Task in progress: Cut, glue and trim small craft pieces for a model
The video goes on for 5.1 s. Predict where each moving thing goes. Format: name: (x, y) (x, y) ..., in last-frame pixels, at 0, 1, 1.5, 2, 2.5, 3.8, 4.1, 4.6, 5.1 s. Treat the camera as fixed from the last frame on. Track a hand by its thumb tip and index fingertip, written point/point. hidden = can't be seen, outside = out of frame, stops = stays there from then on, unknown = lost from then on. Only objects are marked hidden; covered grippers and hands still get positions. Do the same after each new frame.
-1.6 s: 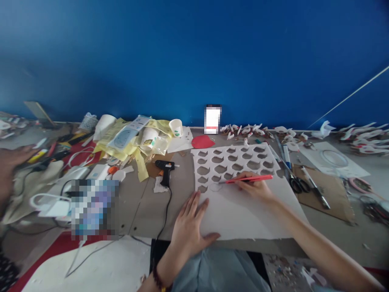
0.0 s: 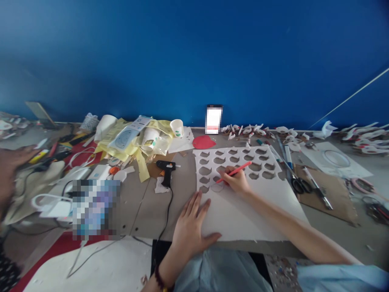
red craft knife: (233, 172) (231, 173) (232, 173) (234, 172) (244, 167) (252, 186) (247, 184) (243, 188) (226, 199)
left hand: (218, 235)/(210, 201) (217, 235)/(210, 201) (218, 234)/(209, 201) (218, 234)/(209, 201) (217, 234)/(209, 200) (211, 212)/(211, 193) (207, 197)/(196, 178) (210, 188)/(208, 180) (207, 189)/(208, 184)
right hand: (218, 171)/(227, 179) (218, 173)/(225, 180) (220, 173)/(227, 180) (223, 173)/(228, 179) (232, 164)/(237, 173) (267, 191)/(252, 178) (248, 189)/(242, 180) (243, 192)/(238, 193) (225, 200)/(220, 192)

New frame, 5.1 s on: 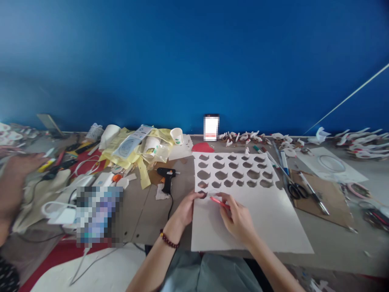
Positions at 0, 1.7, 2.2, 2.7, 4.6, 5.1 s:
red craft knife: (224, 205) (215, 211) (218, 206) (218, 210) hidden (269, 182)
white foam sheet with cutouts: (242, 199) (240, 199) (241, 199) hidden hidden (323, 198)
small white foam piece: (214, 195) (213, 194) (213, 196) hidden (199, 187) (200, 188)
right hand: (222, 206)/(218, 198) (218, 212)/(210, 198) (221, 208)/(217, 200) (222, 211)/(216, 207) unknown

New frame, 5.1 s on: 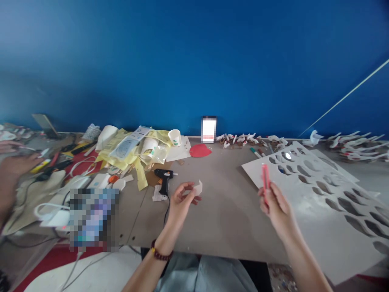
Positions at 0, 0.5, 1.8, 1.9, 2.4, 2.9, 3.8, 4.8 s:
red craft knife: (266, 183) (226, 175) (216, 187) stops
small white foam piece: (198, 189) (203, 175) (198, 173) (198, 173) (199, 174) stops
left hand: (197, 189)/(194, 185) (204, 178)/(201, 174) (198, 176)/(195, 172) (197, 176)/(195, 173) (199, 178)/(197, 174) stops
right hand: (267, 190)/(261, 181) (228, 180)/(223, 183) (220, 190)/(213, 184) stops

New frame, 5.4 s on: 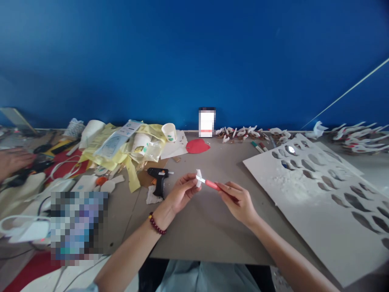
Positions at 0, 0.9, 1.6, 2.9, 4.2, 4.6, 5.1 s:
small white foam piece: (199, 178) (198, 176) (199, 178) (198, 177) (197, 183) (198, 185) (203, 190)
left hand: (197, 180)/(195, 177) (197, 178)/(195, 173) (198, 181)/(196, 177) (197, 179)/(198, 173) (198, 181)/(195, 181) (199, 182)/(195, 182) (203, 187)/(199, 186)

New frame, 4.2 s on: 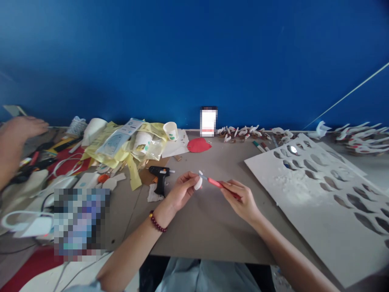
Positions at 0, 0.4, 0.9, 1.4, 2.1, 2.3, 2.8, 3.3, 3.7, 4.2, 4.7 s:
red craft knife: (221, 187) (221, 187) (221, 186) (222, 181) (222, 180) (223, 180) (227, 177) (224, 184) (220, 189) stops
small white foam piece: (198, 182) (199, 183) (204, 188) (201, 182) (212, 196) (211, 194) (216, 190) (208, 186) (200, 179) (199, 179) (201, 184)
left hand: (200, 179)/(196, 180) (200, 180)/(196, 181) (205, 185)/(200, 184) (204, 182)/(198, 181) (215, 194)/(211, 193) (209, 188)/(212, 191) (212, 196)/(216, 187) (206, 184)/(203, 183) (199, 176)/(198, 173) (199, 178)/(198, 173) (202, 180)/(201, 176)
right hand: (223, 189)/(216, 183) (223, 190)/(216, 185) (224, 188)/(216, 183) (225, 184)/(220, 183) (218, 190)/(218, 191) (219, 190)/(220, 192) (222, 186)/(224, 191) (224, 184)/(217, 193) stops

